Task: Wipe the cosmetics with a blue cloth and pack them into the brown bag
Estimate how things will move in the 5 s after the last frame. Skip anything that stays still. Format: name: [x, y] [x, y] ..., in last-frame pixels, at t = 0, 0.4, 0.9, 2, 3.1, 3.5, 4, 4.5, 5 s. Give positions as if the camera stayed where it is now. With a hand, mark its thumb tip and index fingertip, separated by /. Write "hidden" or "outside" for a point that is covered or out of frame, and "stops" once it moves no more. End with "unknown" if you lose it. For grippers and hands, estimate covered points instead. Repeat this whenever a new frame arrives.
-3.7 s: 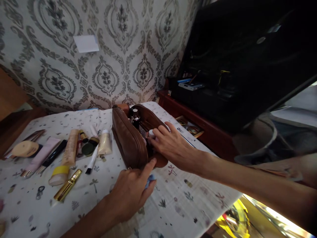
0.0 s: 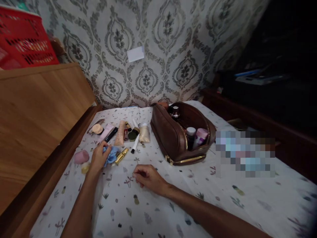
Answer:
blue cloth: [112, 155] [112, 156] [140, 169] [134, 164] [136, 170] [134, 173] [133, 176] [131, 176] [133, 172]
small jar with yellow lid: hidden hidden hidden [139, 166] [143, 157] [143, 157] [140, 159] [138, 162] [142, 162]
left hand: [110, 145]/[109, 149] [110, 146]/[110, 148] [139, 161]/[141, 164] [139, 160]/[137, 161] [145, 167]/[142, 150] [141, 162]/[142, 153] [136, 154]/[138, 152] [134, 150]/[135, 156] [134, 153]/[134, 151]
right hand: [131, 176]/[136, 180] [133, 174]/[135, 177] [132, 179]/[133, 169] [134, 176]/[137, 166] [139, 158]/[140, 156] [141, 155]/[139, 155] [138, 164]/[138, 151] [138, 169]/[134, 156] [137, 170]/[140, 157]

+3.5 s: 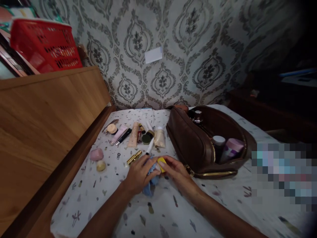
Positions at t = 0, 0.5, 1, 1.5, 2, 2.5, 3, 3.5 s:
blue cloth: [150, 180] [148, 183] [147, 183] [149, 179] [176, 163] [194, 160] stops
small jar with yellow lid: [160, 165] [157, 166] [154, 169] [159, 169] [182, 179] [213, 177] [215, 178] [222, 138]
left hand: [158, 170]/[158, 159] [153, 160]/[155, 158] [151, 155]/[151, 162] [151, 158]/[150, 157] [178, 151]/[188, 144] [201, 148]/[215, 145] [198, 149]/[215, 147] [195, 149]/[213, 147]
right hand: [159, 162]/[156, 162] [155, 172]/[155, 156] [155, 177]/[151, 163] [153, 177]/[157, 164] [180, 193]/[176, 172] [211, 189]/[199, 166] [217, 193]/[202, 165] [220, 143]/[213, 130]

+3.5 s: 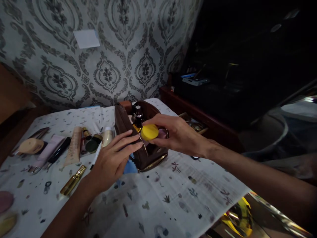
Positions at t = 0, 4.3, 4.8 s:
blue cloth: [129, 167] [135, 155] [138, 154]
small jar with yellow lid: [150, 133] hidden [152, 147]
left hand: [129, 151]/[144, 144] [129, 153]/[144, 142] [134, 160]/[143, 142]

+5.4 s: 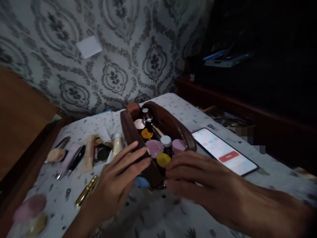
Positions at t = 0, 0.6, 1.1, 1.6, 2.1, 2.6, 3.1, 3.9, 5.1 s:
blue cloth: [142, 182] [93, 190] [85, 172] [86, 173] [79, 179] [96, 177] [90, 184] [77, 205] [73, 206]
cream tube with white cap: [117, 145] [117, 145] [117, 145] [116, 145] [114, 158] [106, 188] [102, 193] [99, 199] [106, 182]
left hand: [132, 171]/[151, 160] [87, 171]/[93, 160] [89, 165]/[83, 159] [84, 165]/[83, 161] [71, 172]/[74, 163] [83, 176]/[94, 173] [79, 176]/[89, 183] [65, 181]/[79, 188] [79, 193]/[89, 179]
right hand: [179, 182]/[164, 187] [133, 219]/[117, 237] [107, 205]/[96, 208] [110, 161]/[111, 151] [110, 168]/[113, 159] [97, 196]/[108, 180] [90, 207]/[103, 182] [91, 207]/[99, 192] [98, 199]/[107, 178]

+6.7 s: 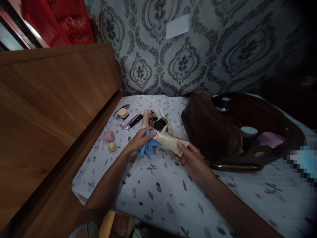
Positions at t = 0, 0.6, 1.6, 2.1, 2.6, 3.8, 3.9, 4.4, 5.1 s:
blue cloth: [149, 144] [149, 143] [148, 144] [149, 144] [148, 143] [153, 143] [152, 142] [155, 131] [169, 136]
cream tube with white cap: [169, 143] [171, 142] [168, 143] [168, 143] [167, 143] [161, 148] [161, 147] [163, 146] [178, 142]
left hand: [157, 132]/[157, 135] [158, 134]/[160, 130] [158, 133]/[157, 133] [157, 133]/[157, 133] [157, 133]/[158, 130] [159, 128]/[159, 132] [158, 128]/[159, 132] [158, 129]/[156, 122] [173, 147]/[174, 139]
right hand: [177, 141]/[175, 139] [177, 140]/[176, 141] [176, 142]/[174, 143] [175, 143]/[174, 143] [173, 143]/[172, 143] [160, 159]/[162, 148] [161, 156]/[161, 149] [169, 150]/[162, 148] [184, 142]/[174, 145]

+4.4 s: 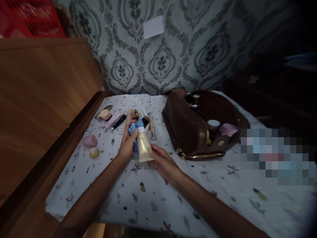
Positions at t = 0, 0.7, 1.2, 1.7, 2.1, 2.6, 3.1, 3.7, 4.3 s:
blue cloth: [136, 131] [149, 134] [139, 143] [134, 138] [145, 128] [152, 130] [152, 133] [147, 130] [149, 130]
cream tube with white cap: [144, 145] [156, 140] [146, 138] [146, 135] [158, 135] [163, 138] [160, 140] [157, 143] [157, 144]
left hand: [138, 128]/[136, 122] [152, 145]/[154, 137] [137, 131]/[137, 133] [131, 125]/[131, 125] [149, 143]/[158, 134] [151, 150]/[166, 139] [151, 148]/[163, 140] [147, 141]/[152, 135] [150, 145]/[158, 141]
right hand: [147, 149]/[143, 147] [161, 139]/[154, 142] [152, 144]/[157, 143] [156, 142]/[156, 143] [166, 135]/[162, 138] [157, 142]/[160, 138] [154, 147]/[156, 142] [157, 141]/[159, 141] [158, 138]/[157, 141]

